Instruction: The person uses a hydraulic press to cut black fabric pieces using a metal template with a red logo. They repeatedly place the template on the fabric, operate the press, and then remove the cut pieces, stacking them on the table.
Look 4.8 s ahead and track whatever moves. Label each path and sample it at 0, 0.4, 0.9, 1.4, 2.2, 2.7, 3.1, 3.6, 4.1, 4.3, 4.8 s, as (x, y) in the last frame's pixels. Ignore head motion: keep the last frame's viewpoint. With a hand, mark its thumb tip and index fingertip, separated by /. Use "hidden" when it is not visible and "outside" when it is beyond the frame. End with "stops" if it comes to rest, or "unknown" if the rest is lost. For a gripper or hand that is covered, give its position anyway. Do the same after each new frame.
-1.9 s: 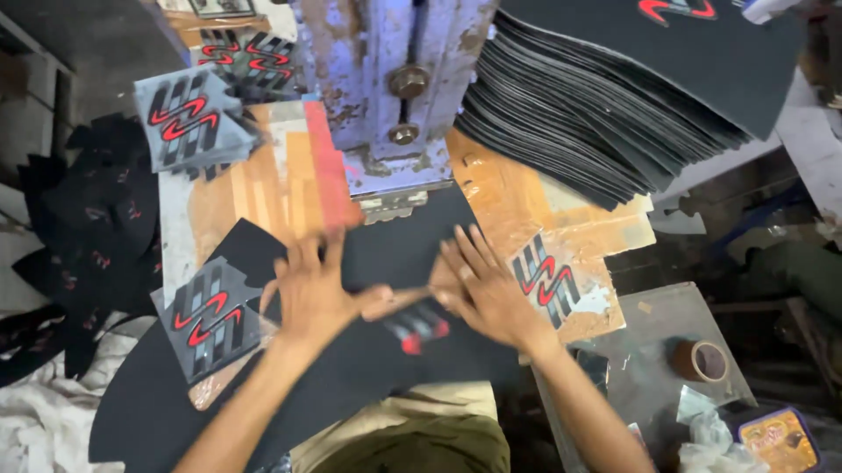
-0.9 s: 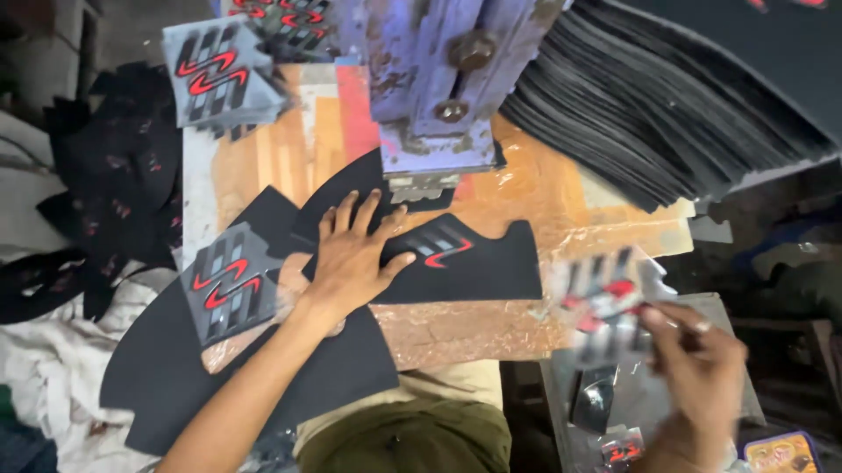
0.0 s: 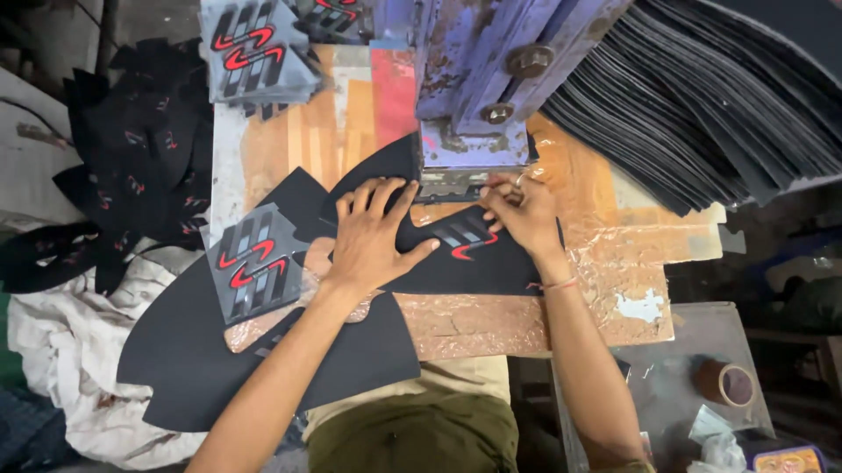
black fabric shoe upper: (191, 348) (191, 348) (191, 348) (229, 378) (278, 378) (259, 376) (293, 354) (78, 243) hidden hidden hidden
black fabric shoe upper: (421, 256) (427, 255) (431, 251) (403, 243) (410, 247) (410, 247) (410, 247) (410, 247) (414, 247) (374, 284) (234, 333)
black fabric shoe upper: (796, 26) (796, 26) (796, 26) (796, 26) (796, 26) (796, 26) (796, 26) (796, 26) (796, 26) (791, 11) (826, 155)
clear red-logo transfer sheet: (254, 263) (254, 263) (254, 263) (222, 317) (309, 288) outside (445, 318) (571, 250) (646, 296) stops
clear red-logo transfer sheet: (460, 194) (462, 193) (455, 197) hidden hidden hidden hidden hidden hidden (371, 189) (244, 257)
left hand: (435, 248)/(411, 185) (436, 247)/(412, 185) (438, 245)/(417, 186) (195, 308)/(176, 281) (273, 275)/(269, 260) outside/(276, 472) (375, 343)/(355, 269) (55, 320)/(36, 292) (403, 151)/(389, 132) (353, 196)/(329, 172) (328, 274)/(305, 206)
right hand: (486, 195)/(487, 184) (487, 192)/(487, 182) (490, 194)/(486, 184) (524, 299)/(526, 286) (359, 243)/(341, 226) (351, 234)/(321, 216) (494, 337)/(485, 325) (543, 255)/(558, 230) (676, 252)/(689, 242) (827, 61)/outside (809, 247)/(808, 216)

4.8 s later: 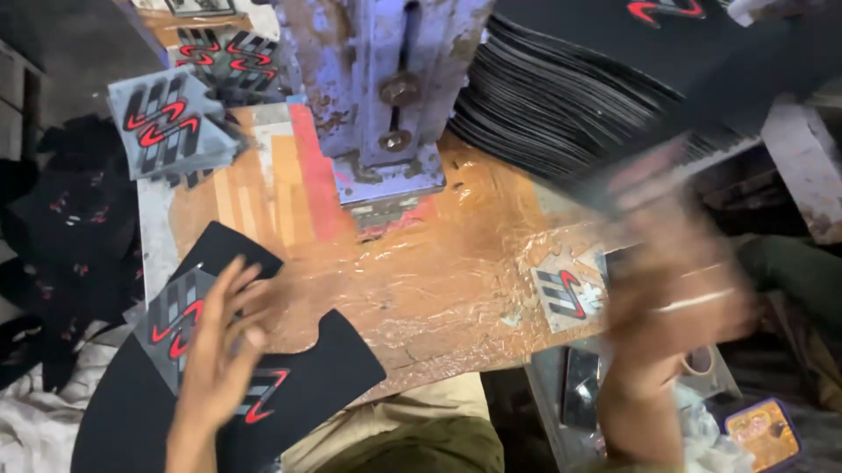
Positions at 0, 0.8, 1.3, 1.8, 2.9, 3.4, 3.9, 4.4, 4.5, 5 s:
black fabric shoe upper: (164, 407) (130, 428) stops
black fabric shoe upper: (684, 145) (350, 276) (364, 282) (357, 288) (342, 298) (340, 296) (345, 286) (346, 284) (345, 290) (348, 281)
clear red-logo transfer sheet: (568, 290) (568, 290) (568, 290) (492, 337) (386, 221) (382, 223) (379, 224) (377, 226) (377, 229) hidden
clear red-logo transfer sheet: (178, 326) (174, 329) (174, 329) (174, 329) (174, 329) (174, 329) (174, 329) (174, 329) (174, 329) (233, 311)
left hand: (263, 327)/(235, 264) (340, 216)/(312, 165) (360, 238)/(332, 203) (370, 290)/(351, 237) (371, 285)/(338, 231) (371, 284)/(336, 228) (373, 285)/(340, 228) (373, 287)/(342, 230) (367, 293)/(340, 239) (226, 291)/(201, 265)
right hand: (673, 226)/(667, 200) (408, 219)/(420, 197) (455, 271)/(483, 253) (539, 303)/(531, 286) (408, 221)/(413, 212) (405, 220)/(412, 207) (408, 222)/(412, 211) (408, 223)/(411, 214) (407, 227)/(409, 220) (414, 351)/(409, 338)

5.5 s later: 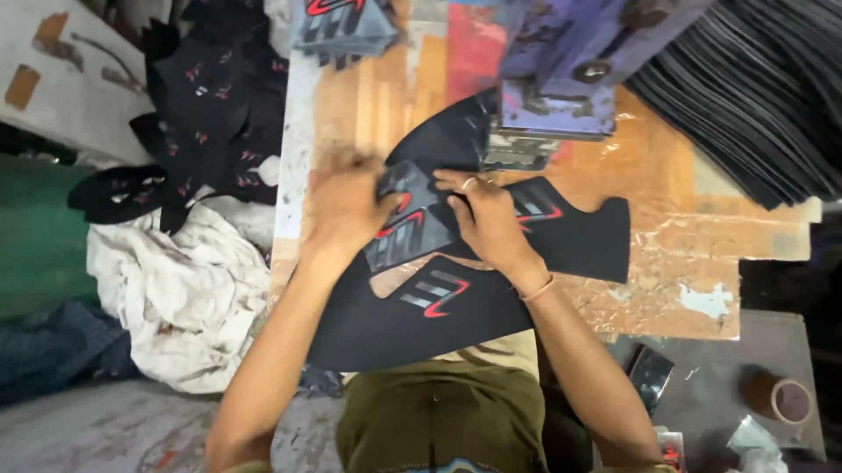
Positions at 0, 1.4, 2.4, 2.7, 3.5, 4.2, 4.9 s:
black fabric shoe upper: (526, 230) (526, 230) (281, 324) (265, 305) stops
black fabric shoe upper: outside outside outside (470, 273) (460, 235) (473, 239) (466, 227)
clear red-logo transfer sheet: (401, 221) (690, 244) (712, 297) (712, 297) (712, 297) (735, 338) (512, 163)
left hand: (400, 192)/(386, 175) (329, 185)/(313, 137) (347, 250)/(308, 199) (417, 194)/(430, 165) (480, 183)/(451, 113) (480, 240)/(483, 183) (487, 236)/(478, 184)
right hand: (451, 196)/(446, 182) (643, 270)/(663, 256) outside (540, 362)/(533, 346) (562, 182)/(587, 147) (771, 358)/(764, 346) (546, 172)/(551, 159)

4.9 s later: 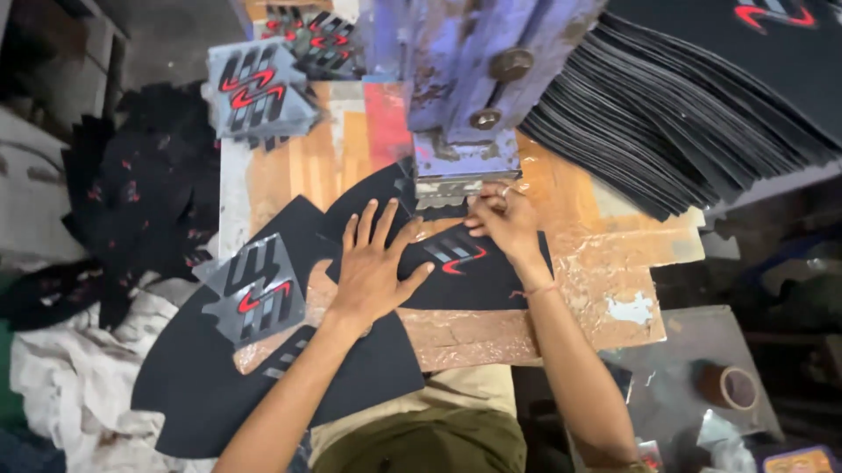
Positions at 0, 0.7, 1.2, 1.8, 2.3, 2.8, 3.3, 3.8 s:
black fabric shoe upper: (204, 374) (204, 374) (204, 374) (220, 409) (307, 374) (273, 388) (200, 404) hidden
clear red-logo transfer sheet: (254, 289) (254, 289) (254, 289) (226, 327) (331, 296) (309, 323) hidden hidden
left hand: (429, 268)/(412, 222) (430, 268)/(407, 209) (432, 267)/(410, 209) (217, 319)/(198, 299) (319, 277)/(313, 245) (255, 272)/(265, 270) (133, 362)/(126, 344) (272, 163)/(241, 122)
right hand: (474, 203)/(477, 192) (477, 209)/(475, 197) (475, 209)/(473, 199) (515, 299)/(515, 284) (351, 263)/(351, 238) (337, 337)/(327, 333) (462, 382)/(457, 365) (508, 299)/(514, 295)

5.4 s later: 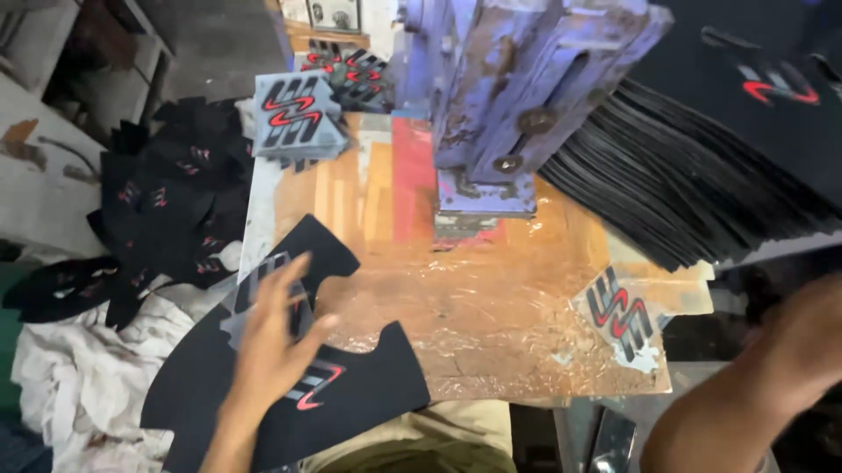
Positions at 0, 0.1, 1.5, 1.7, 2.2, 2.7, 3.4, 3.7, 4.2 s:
black fabric shoe upper: (217, 394) (217, 390) (217, 376) stops
black fabric shoe upper: (750, 92) (802, 200) (445, 287) (450, 283) (447, 283) (424, 293) (429, 286) (437, 281) (447, 269)
clear red-logo transfer sheet: (618, 313) (618, 313) (618, 313) (618, 313) (629, 349) (454, 253) (465, 232) (465, 240) (460, 233)
left hand: (330, 312)/(296, 255) (351, 285)/(332, 229) (443, 247)/(416, 184) (445, 245)/(419, 193) (437, 289)/(437, 243) (429, 296)/(434, 251) (444, 287)/(425, 227) stops

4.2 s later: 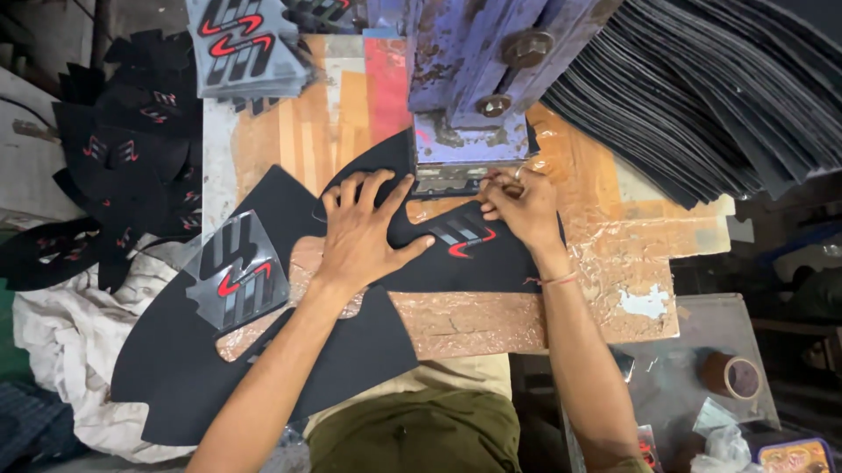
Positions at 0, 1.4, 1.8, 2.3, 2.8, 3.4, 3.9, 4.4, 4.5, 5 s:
black fabric shoe upper: (184, 361) (261, 386) (318, 367) (277, 356) (41, 195) hidden hidden hidden hidden hidden
black fabric shoe upper: (414, 252) (370, 267) (370, 267) (370, 267) (381, 248) (396, 241) (408, 235) (402, 254) (374, 264) (206, 347)
black fabric shoe upper: (803, 26) (803, 26) (803, 26) (803, 26) (803, 26) (803, 26) (803, 26) (803, 26) (803, 26) outside
clear red-logo transfer sheet: (237, 272) (260, 350) (348, 272) hidden hidden hidden hidden hidden hidden hidden
clear red-logo transfer sheet: (450, 187) hidden hidden hidden hidden hidden hidden hidden (402, 175) (238, 267)
clear red-logo transfer sheet: (237, 35) (237, 35) (237, 35) (237, 35) (237, 35) (241, 34) (406, 253) (606, 274) stops
left hand: (430, 247)/(407, 182) (238, 323)/(206, 264) (350, 244)/(348, 229) (266, 267)/(206, 213) (220, 182)/(182, 147) (252, 84)/(247, 55) (396, 304)/(407, 285) (404, 172)/(385, 146) (376, 184)/(352, 159) (268, 287)/(231, 238)
right hand: (486, 188)/(485, 179) (429, 341)/(430, 303) (365, 256)/(363, 244) (386, 441)/(373, 410) (504, 289)/(508, 279) (502, 288)/(506, 280) (497, 297)/(479, 273) (740, 234)/(778, 216) outside outside

